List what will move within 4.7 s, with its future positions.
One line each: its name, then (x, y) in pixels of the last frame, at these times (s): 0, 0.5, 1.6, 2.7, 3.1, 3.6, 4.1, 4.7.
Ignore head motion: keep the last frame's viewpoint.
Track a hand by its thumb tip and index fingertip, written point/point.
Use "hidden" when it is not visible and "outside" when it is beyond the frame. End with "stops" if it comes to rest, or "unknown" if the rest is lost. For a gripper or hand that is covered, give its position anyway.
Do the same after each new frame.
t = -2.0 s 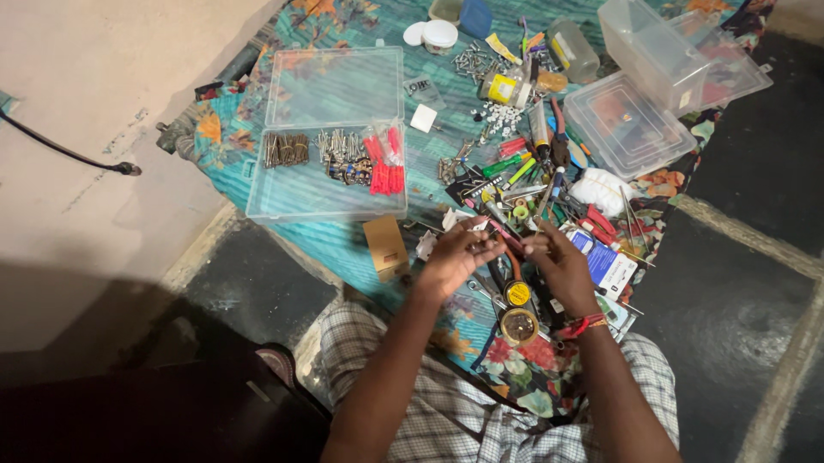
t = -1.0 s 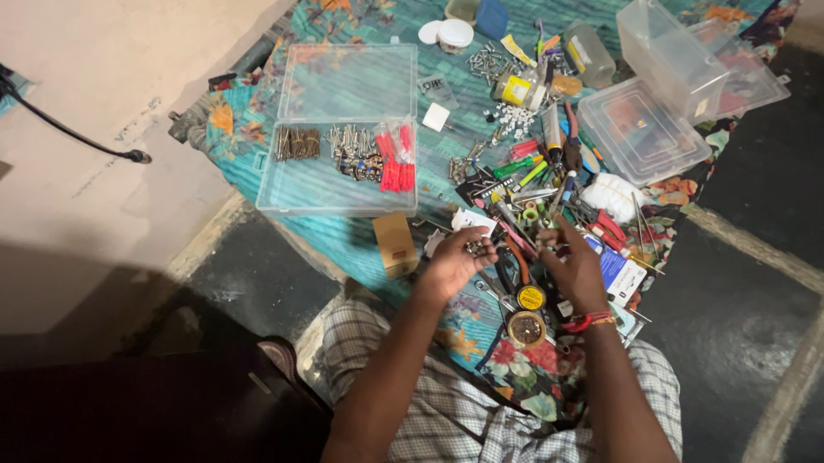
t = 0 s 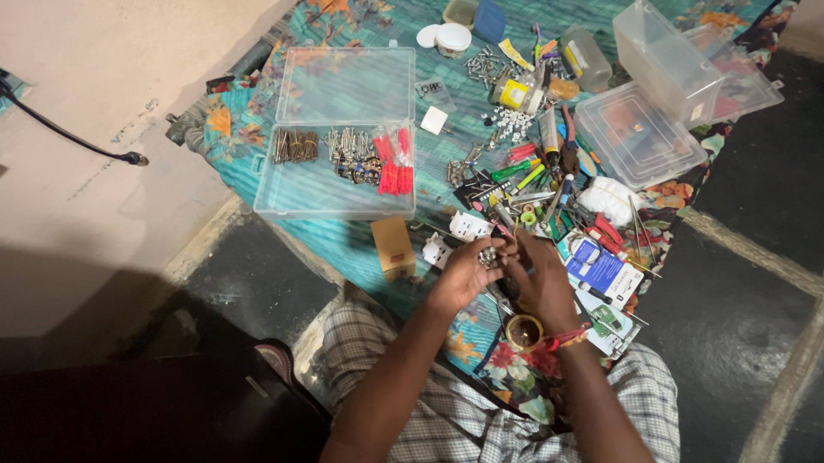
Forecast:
bunch of small metal screws: (489, 257) (485, 253) (493, 256) (493, 258) (509, 264) (522, 268) (512, 251) hidden
left hand: (487, 240)/(501, 243) (482, 237)/(489, 237) (487, 240)/(498, 241) (494, 247)/(506, 245) (511, 250)/(518, 250) (527, 253)/(535, 252) (527, 254)/(522, 248) (478, 220)/(481, 220)
right hand: (506, 262)/(516, 226) (485, 264)/(498, 235) (532, 239)/(537, 222) (494, 270)/(502, 221) (514, 280)/(529, 230) (526, 281)/(542, 236) (569, 271)/(588, 237) (509, 264)/(507, 229)

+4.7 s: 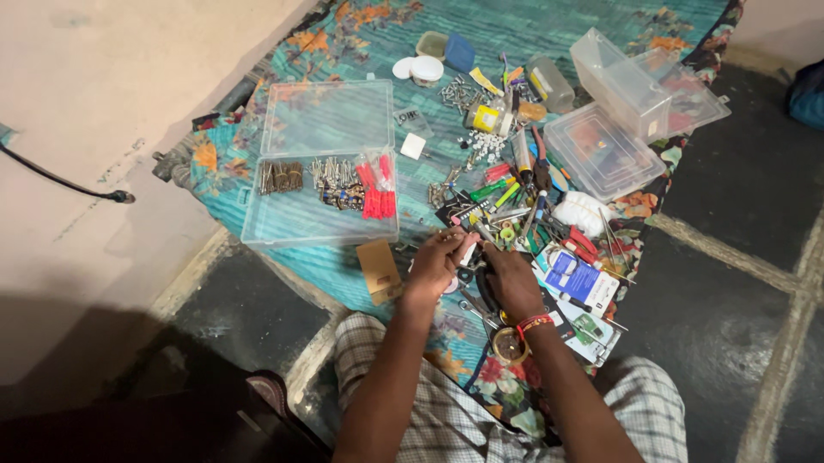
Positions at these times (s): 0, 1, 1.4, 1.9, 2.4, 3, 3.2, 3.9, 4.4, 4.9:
bunch of small metal screws: hidden (489, 266) (490, 269) (498, 262) (511, 266) (518, 263) (521, 266) (534, 275) stops
left hand: (457, 236)/(460, 235) (480, 240)/(495, 245) (490, 251)/(493, 244) (510, 267)/(512, 251) (521, 278)/(524, 259) (527, 274)/(523, 234) (527, 276)/(529, 235) (543, 282)/(540, 246) (546, 287)/(551, 257) (545, 291)/(548, 261)
right hand: (488, 276)/(484, 243) (502, 268)/(504, 227) (508, 263)/(511, 229) (532, 261)/(550, 232) (528, 262)/(539, 234) (542, 266)/(555, 239) (535, 263)/(559, 245) (538, 272)/(527, 271) (539, 278)/(529, 270) (549, 277)/(536, 276)

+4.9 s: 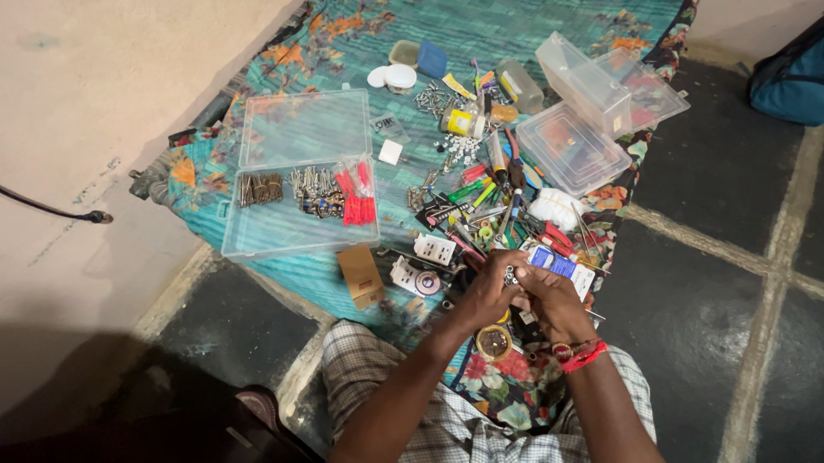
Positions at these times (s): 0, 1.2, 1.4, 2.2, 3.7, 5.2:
bunch of small metal screws: (511, 275) (503, 296) (499, 294) (383, 240) (387, 240) (435, 255)
left hand: (520, 286)/(520, 256) (506, 310)/(508, 279) (497, 307)/(501, 276) (393, 235)/(378, 220) (399, 233)/(384, 221) (443, 257)/(441, 241)
right hand: (523, 273)/(512, 272) (501, 296)/(495, 301) (495, 295)/(487, 297) (515, 260)/(510, 252) (507, 283)/(496, 270) (478, 289)/(468, 286)

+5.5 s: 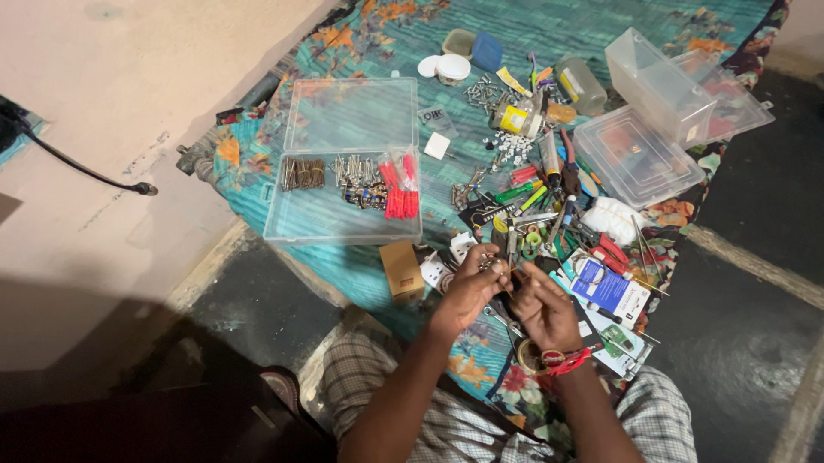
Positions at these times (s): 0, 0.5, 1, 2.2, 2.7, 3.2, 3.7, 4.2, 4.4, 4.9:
bunch of small metal screws: (491, 264) (436, 247) (421, 242) (462, 257) (462, 260) (463, 259) (459, 265) (459, 259) (461, 262) (479, 270)
left hand: (500, 268)/(498, 252) (448, 241)/(440, 230) (436, 238)/(426, 224) (455, 239)/(468, 237) (454, 242)/(465, 239) (454, 243)/(461, 244) (448, 249)/(460, 248) (450, 244)/(459, 244) (451, 245)/(460, 246) (473, 251)/(483, 250)
right hand: (538, 283)/(524, 266) (487, 227)/(479, 217) (460, 212)/(463, 206) (464, 255)/(464, 241) (474, 254)/(478, 239) (467, 268)/(467, 236) (480, 218)/(483, 210) (450, 201)/(451, 200) (459, 198)/(460, 191) (487, 262)/(490, 252)

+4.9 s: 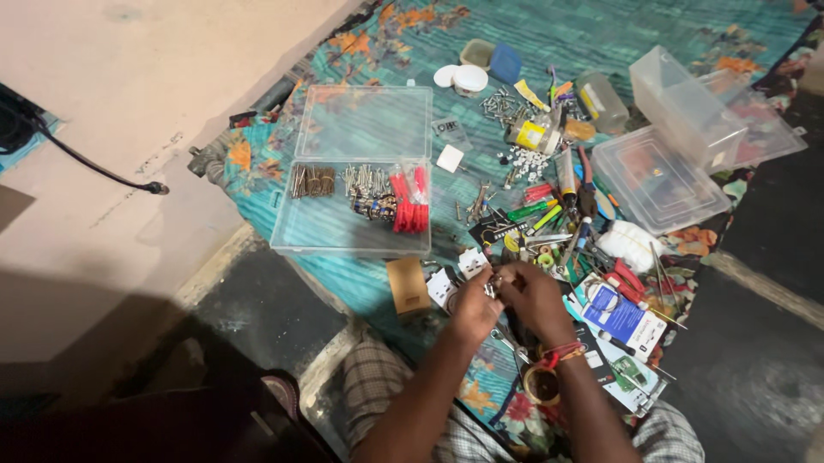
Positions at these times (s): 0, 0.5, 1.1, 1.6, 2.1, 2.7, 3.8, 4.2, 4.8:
bunch of small metal screws: (492, 288) (496, 286) (496, 287) (509, 276) (505, 278) (503, 277) (503, 278) (503, 278) (512, 276)
left hand: (486, 268)/(497, 268) (490, 266)/(502, 266) (490, 263)/(505, 267) (514, 280)/(518, 266) (514, 282)/(518, 267) (513, 282)/(516, 271) (513, 281)/(517, 265) (515, 282)/(519, 264) (527, 284)/(521, 255)
right hand: (501, 283)/(505, 273) (505, 280)/(507, 271) (507, 299)/(508, 278) (518, 293)/(519, 277) (520, 295)/(514, 273) (517, 296)/(508, 268) (513, 291)/(508, 270) (511, 292)/(508, 270) (528, 299)/(519, 263)

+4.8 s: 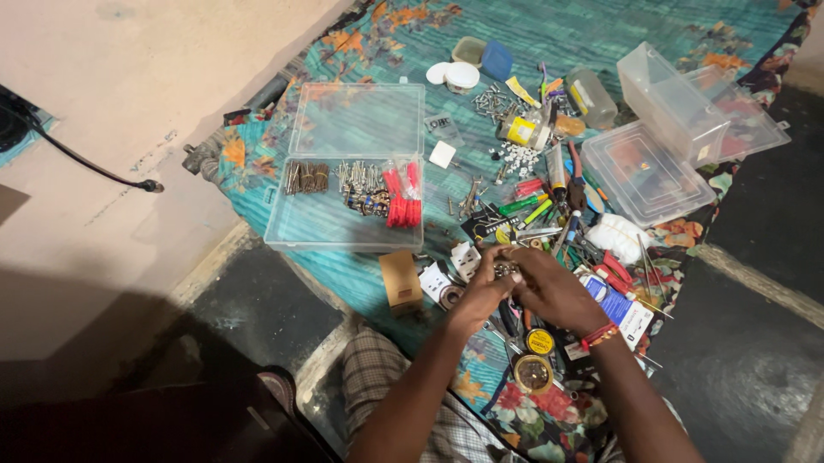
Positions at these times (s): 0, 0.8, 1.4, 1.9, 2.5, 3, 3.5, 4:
bunch of small metal screws: (503, 269) (520, 271) (516, 274) (520, 278) (522, 284) stops
left hand: (519, 276)/(512, 248) (516, 285)/(517, 239) (508, 294)/(516, 239) (507, 297)/(519, 239) (513, 302)/(522, 246) (524, 305)/(526, 247) stops
right hand: (519, 290)/(510, 255) (518, 287)/(521, 259) (512, 292)/(518, 261) (513, 294)/(521, 261) (516, 302)/(518, 268) stops

